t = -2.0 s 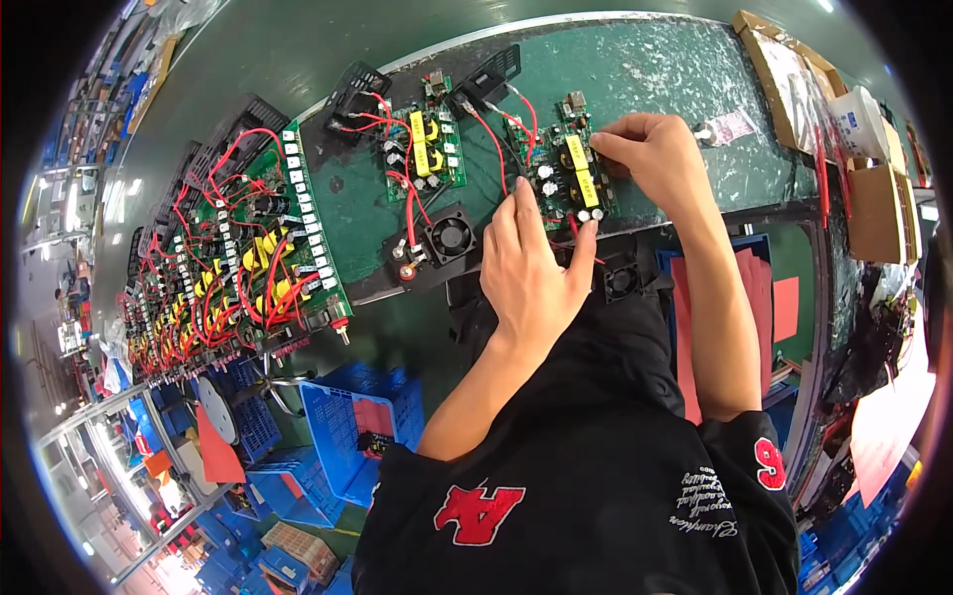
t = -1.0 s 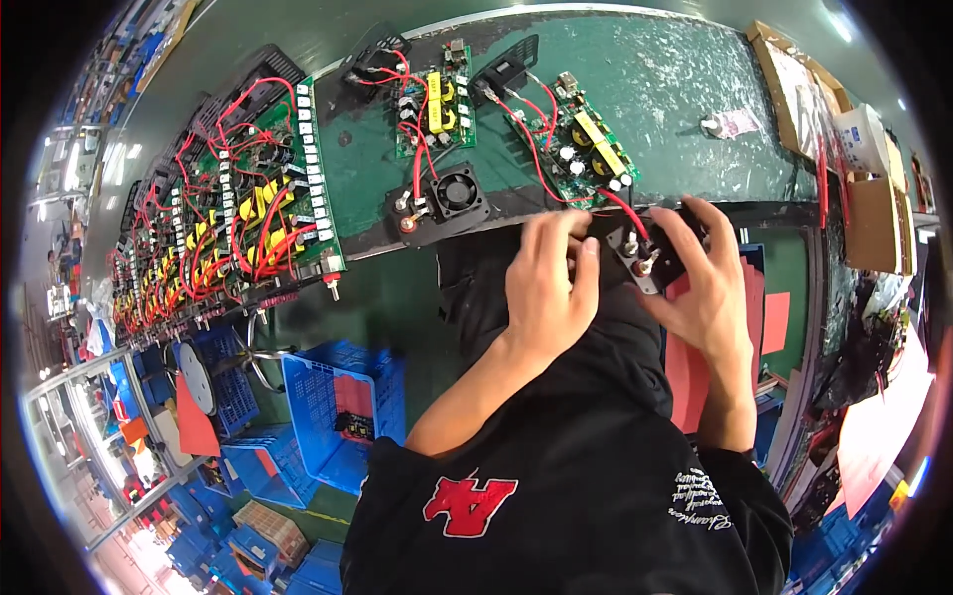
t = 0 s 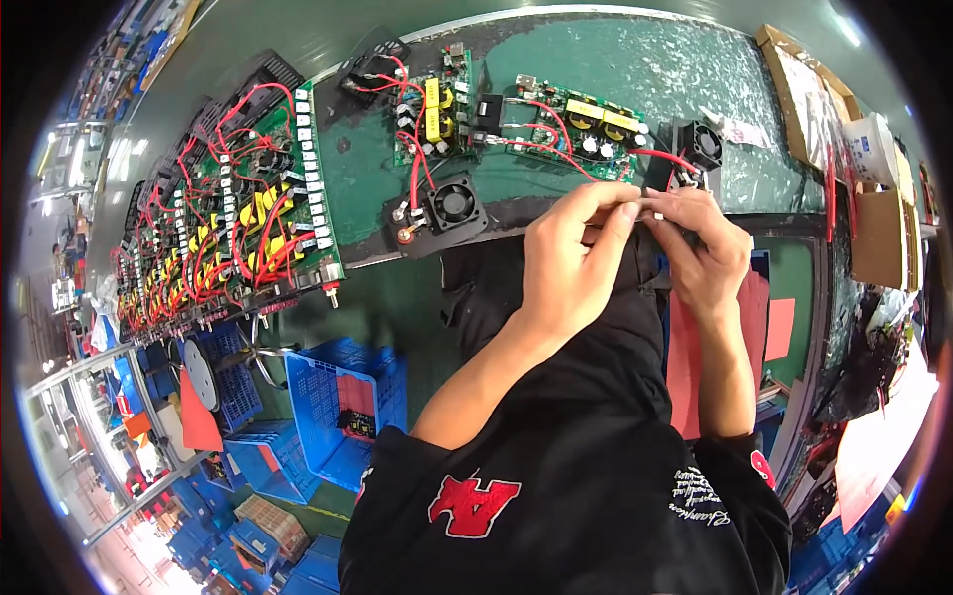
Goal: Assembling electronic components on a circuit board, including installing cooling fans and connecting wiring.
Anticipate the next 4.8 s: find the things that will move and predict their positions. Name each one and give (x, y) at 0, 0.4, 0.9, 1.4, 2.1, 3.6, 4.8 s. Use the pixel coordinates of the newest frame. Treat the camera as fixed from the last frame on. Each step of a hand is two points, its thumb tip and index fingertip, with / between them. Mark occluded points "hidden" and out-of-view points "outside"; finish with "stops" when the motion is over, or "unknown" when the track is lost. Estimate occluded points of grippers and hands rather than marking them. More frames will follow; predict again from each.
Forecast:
green circuit board with wired fan and black panels: (584, 131) (590, 129) (589, 130) (593, 118) (592, 117) (613, 125) (579, 117)
white and red glue tube: (743, 132) (743, 132) (743, 132) (743, 132) (743, 132) (743, 132) (793, 146)
left hand: (631, 209)/(633, 191) (640, 216)/(637, 200) (641, 218)/(641, 214) (609, 165)/(611, 151) (604, 166)/(604, 142) (592, 143)/(584, 129) (664, 186)/(693, 135)
right hand: (657, 216)/(659, 193) (654, 225)/(652, 202) (662, 221)/(668, 210) (664, 169)/(666, 158) (654, 168)/(652, 151) (667, 184)/(654, 164) (803, 153)/(795, 149)

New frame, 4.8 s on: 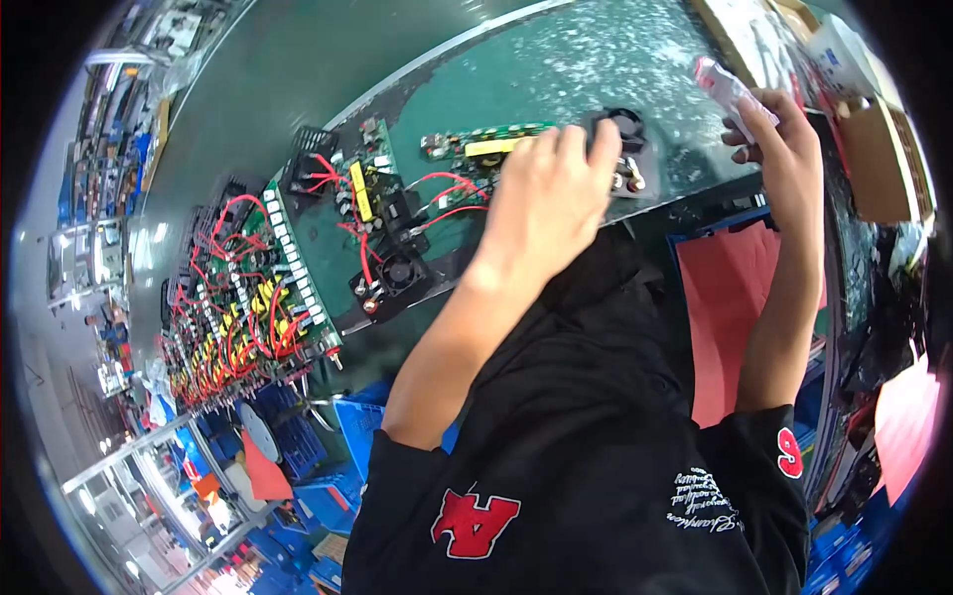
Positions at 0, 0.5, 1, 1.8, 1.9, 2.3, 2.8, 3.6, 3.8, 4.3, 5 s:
green circuit board with wired fan and black panels: (488, 155) (543, 173) (524, 181) (545, 201) (542, 198) (546, 208) (543, 206) (543, 209) (545, 209) (546, 209) (561, 205)
white and red glue tube: (733, 95) (738, 182) (724, 202) (681, 189) (678, 186) (664, 187) (663, 186) (669, 183) stops
left hand: (600, 191)/(609, 130) (615, 121)/(573, 56) (604, 128)/(559, 55) (600, 127)/(560, 72) (600, 128)/(562, 74) (599, 138)/(566, 86) (600, 145)/(571, 93) (592, 152)/(569, 97) (590, 153)/(568, 98) (582, 153)/(564, 96) (583, 159)/(570, 100)
right hand: (747, 99)/(742, 96) (755, 191)/(739, 178) (709, 194)/(702, 182) (642, 174)/(645, 158) (639, 170)/(643, 155) (628, 175)/(632, 154) (629, 176)/(633, 156) (631, 172)/(637, 155) (636, 176)/(638, 162) stops

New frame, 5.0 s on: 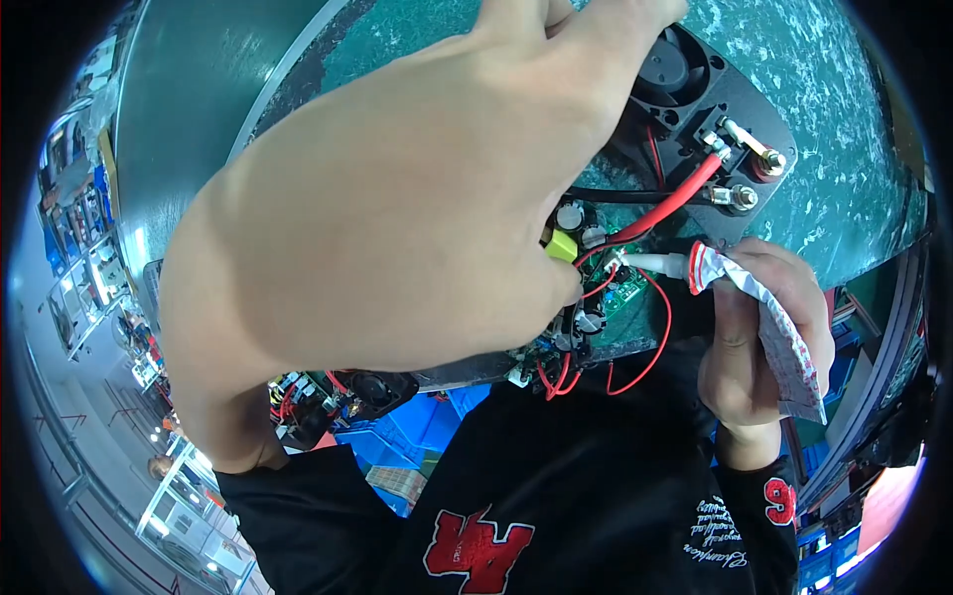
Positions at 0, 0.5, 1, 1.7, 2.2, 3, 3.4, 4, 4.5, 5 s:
white and red glue tube: (770, 309) (767, 307) (768, 309) (765, 310) (755, 319) (756, 320) (783, 321) (751, 325) (750, 326) (768, 323)
left hand: (628, 204)/(601, 62) (617, 208)/(597, 67) (606, 209)/(592, 66) (591, 212)/(585, 66) (594, 221)/(601, 78) (578, 219)/(594, 74) unknown
right hand: (725, 284)/(737, 257) (727, 281)/(737, 258) (734, 285)/(741, 259) (731, 278)/(727, 263) (717, 280)/(726, 263) (720, 284)/(719, 273) (732, 286)/(736, 273) (697, 284)/(724, 262) (706, 281)/(726, 265) (718, 275)/(737, 263)

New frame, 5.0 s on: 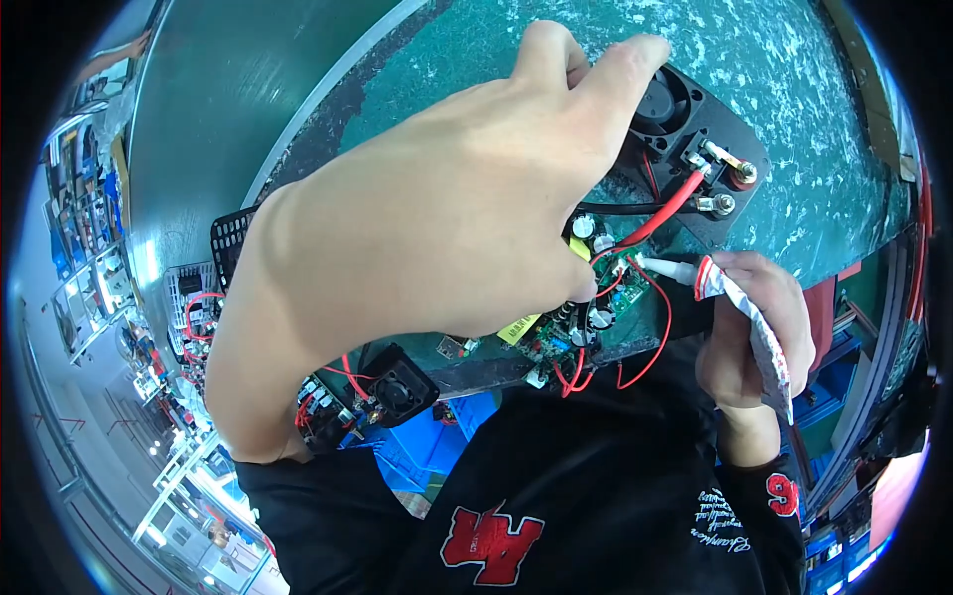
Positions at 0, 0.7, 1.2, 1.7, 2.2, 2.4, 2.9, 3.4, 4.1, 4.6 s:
green circuit board with wired fan and black panels: hidden (575, 306) (573, 308) (578, 309) (577, 309) (536, 311) (542, 263) (553, 230) (486, 238) (332, 215)
white and red glue tube: (756, 321) (727, 327) (727, 329) (758, 316) (752, 319) (797, 344) (886, 174) hidden hidden (895, 194)
right hand: (708, 281)/(723, 267) (708, 290)/(713, 276) (700, 286)/(717, 274) (727, 277)/(733, 271) (724, 283)/(730, 270) (759, 312)/(776, 259) (860, 138)/(837, 101) (756, 226)/(585, 22) (705, 307)/(771, 187) (370, 353)/(416, 297)

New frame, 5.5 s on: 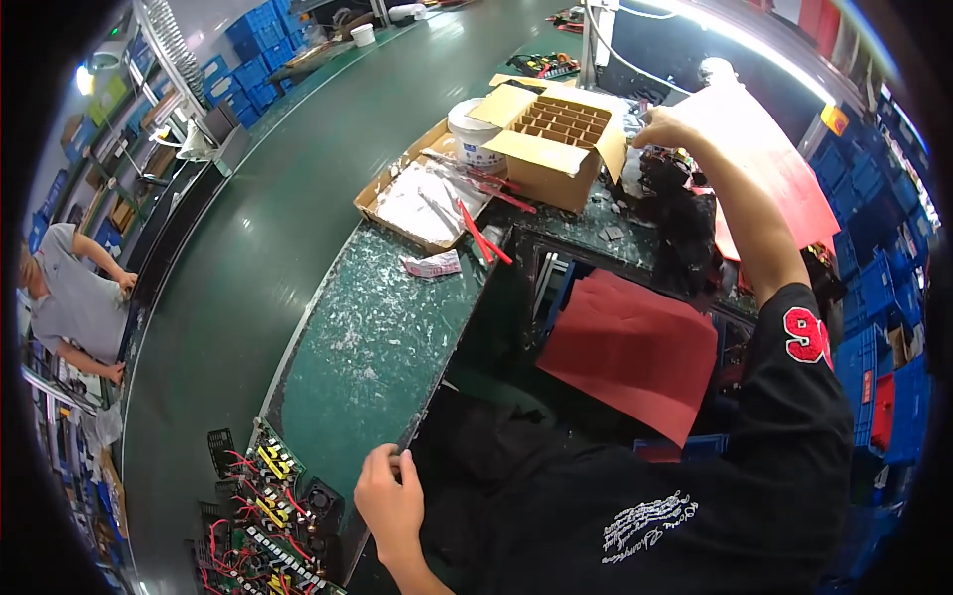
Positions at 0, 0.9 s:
left hand: (403, 455)/(393, 452) (391, 473)/(388, 474)
right hand: (636, 140)/(652, 121) (683, 69)/(677, 44)

